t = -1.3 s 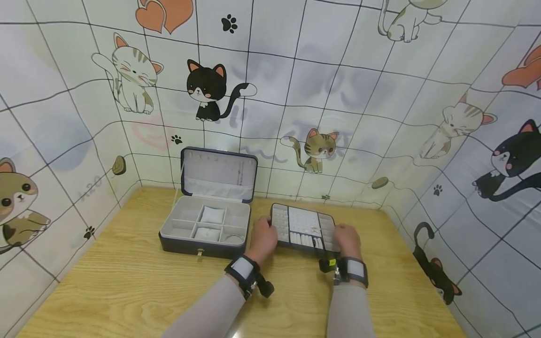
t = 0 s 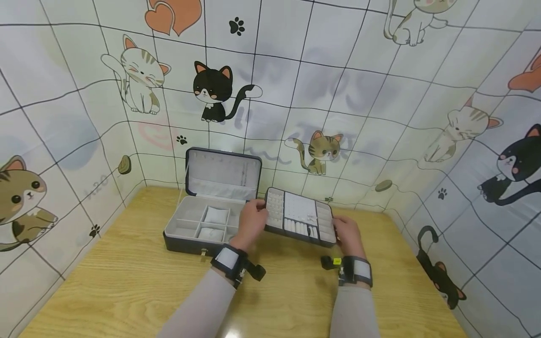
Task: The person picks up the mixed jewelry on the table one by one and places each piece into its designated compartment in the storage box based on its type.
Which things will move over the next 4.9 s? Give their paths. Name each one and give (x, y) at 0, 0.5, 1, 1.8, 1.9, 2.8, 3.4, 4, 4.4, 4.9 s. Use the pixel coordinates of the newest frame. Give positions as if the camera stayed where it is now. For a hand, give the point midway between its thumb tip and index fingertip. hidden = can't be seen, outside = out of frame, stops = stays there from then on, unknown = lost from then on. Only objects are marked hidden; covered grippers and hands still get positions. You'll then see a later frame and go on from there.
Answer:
grey divided jewelry tray: (299, 216) (294, 212) (283, 208) (276, 207) (277, 207) (274, 210) (271, 212) (266, 213) (263, 212) (256, 211)
left hand: (268, 205) (262, 203) (250, 198) (243, 196) (243, 196) (241, 205) (237, 207) (232, 210) (227, 208) (221, 206)
right hand: (334, 219) (331, 214) (321, 209) (315, 207) (315, 206) (314, 205) (311, 206) (306, 207) (302, 207) (296, 208)

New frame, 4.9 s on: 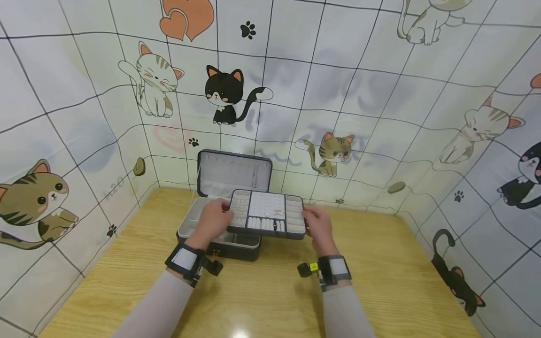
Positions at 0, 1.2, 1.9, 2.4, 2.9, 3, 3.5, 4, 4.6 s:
grey divided jewelry tray: (266, 212) (252, 210) (245, 211) (240, 211) (236, 212) (236, 212) (232, 212) (229, 213) (224, 213)
left hand: (232, 207) (219, 204) (212, 205) (208, 204) (204, 203) (203, 203) (201, 202) (197, 203) (193, 202)
right hand: (306, 209) (293, 212) (285, 215) (280, 217) (275, 219) (274, 220) (270, 221) (268, 222) (263, 224)

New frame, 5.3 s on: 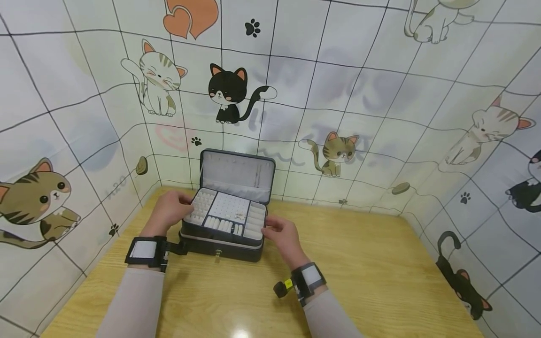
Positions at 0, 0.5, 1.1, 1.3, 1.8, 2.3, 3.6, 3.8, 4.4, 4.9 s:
left hand: (195, 205) (195, 205) (196, 206) (196, 207) (196, 206) (196, 208) (195, 213) (195, 214) (194, 218) (192, 218)

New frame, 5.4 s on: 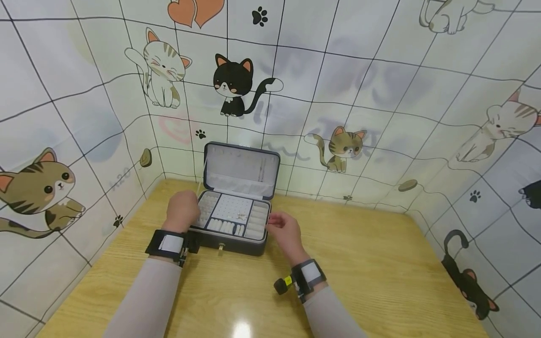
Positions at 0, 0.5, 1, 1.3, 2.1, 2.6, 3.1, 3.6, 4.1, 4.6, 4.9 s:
left hand: (197, 210) (197, 208) (195, 210) (193, 212) (195, 211) (198, 197) (202, 186) (203, 189) (203, 188) (203, 188) (203, 184)
right hand: (270, 221) (271, 221) (270, 221) (271, 222) (272, 222) (282, 218) (291, 201) (282, 198) stops

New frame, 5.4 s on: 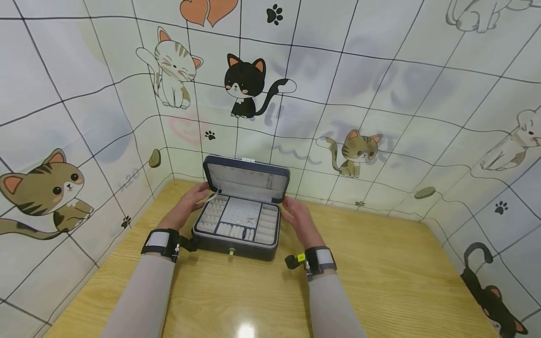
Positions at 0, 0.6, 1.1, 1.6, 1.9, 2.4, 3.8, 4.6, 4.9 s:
navy jewelry box with hinged lid: (241, 207) (240, 214) (239, 219) stops
left hand: (212, 186) (209, 188) (210, 193) (215, 200) (215, 204) (216, 206) (214, 215) (212, 222) (211, 225)
right hand: (290, 199) (287, 199) (287, 202) (281, 209) (278, 210) (274, 211) (269, 219) (269, 225) (271, 226)

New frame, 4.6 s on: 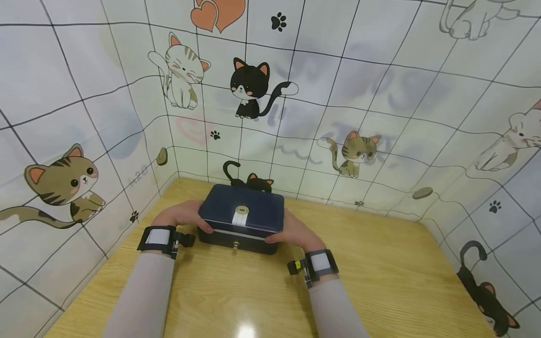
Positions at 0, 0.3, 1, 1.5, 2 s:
left hand: (216, 218) (216, 220) (215, 223) (212, 228) (212, 228)

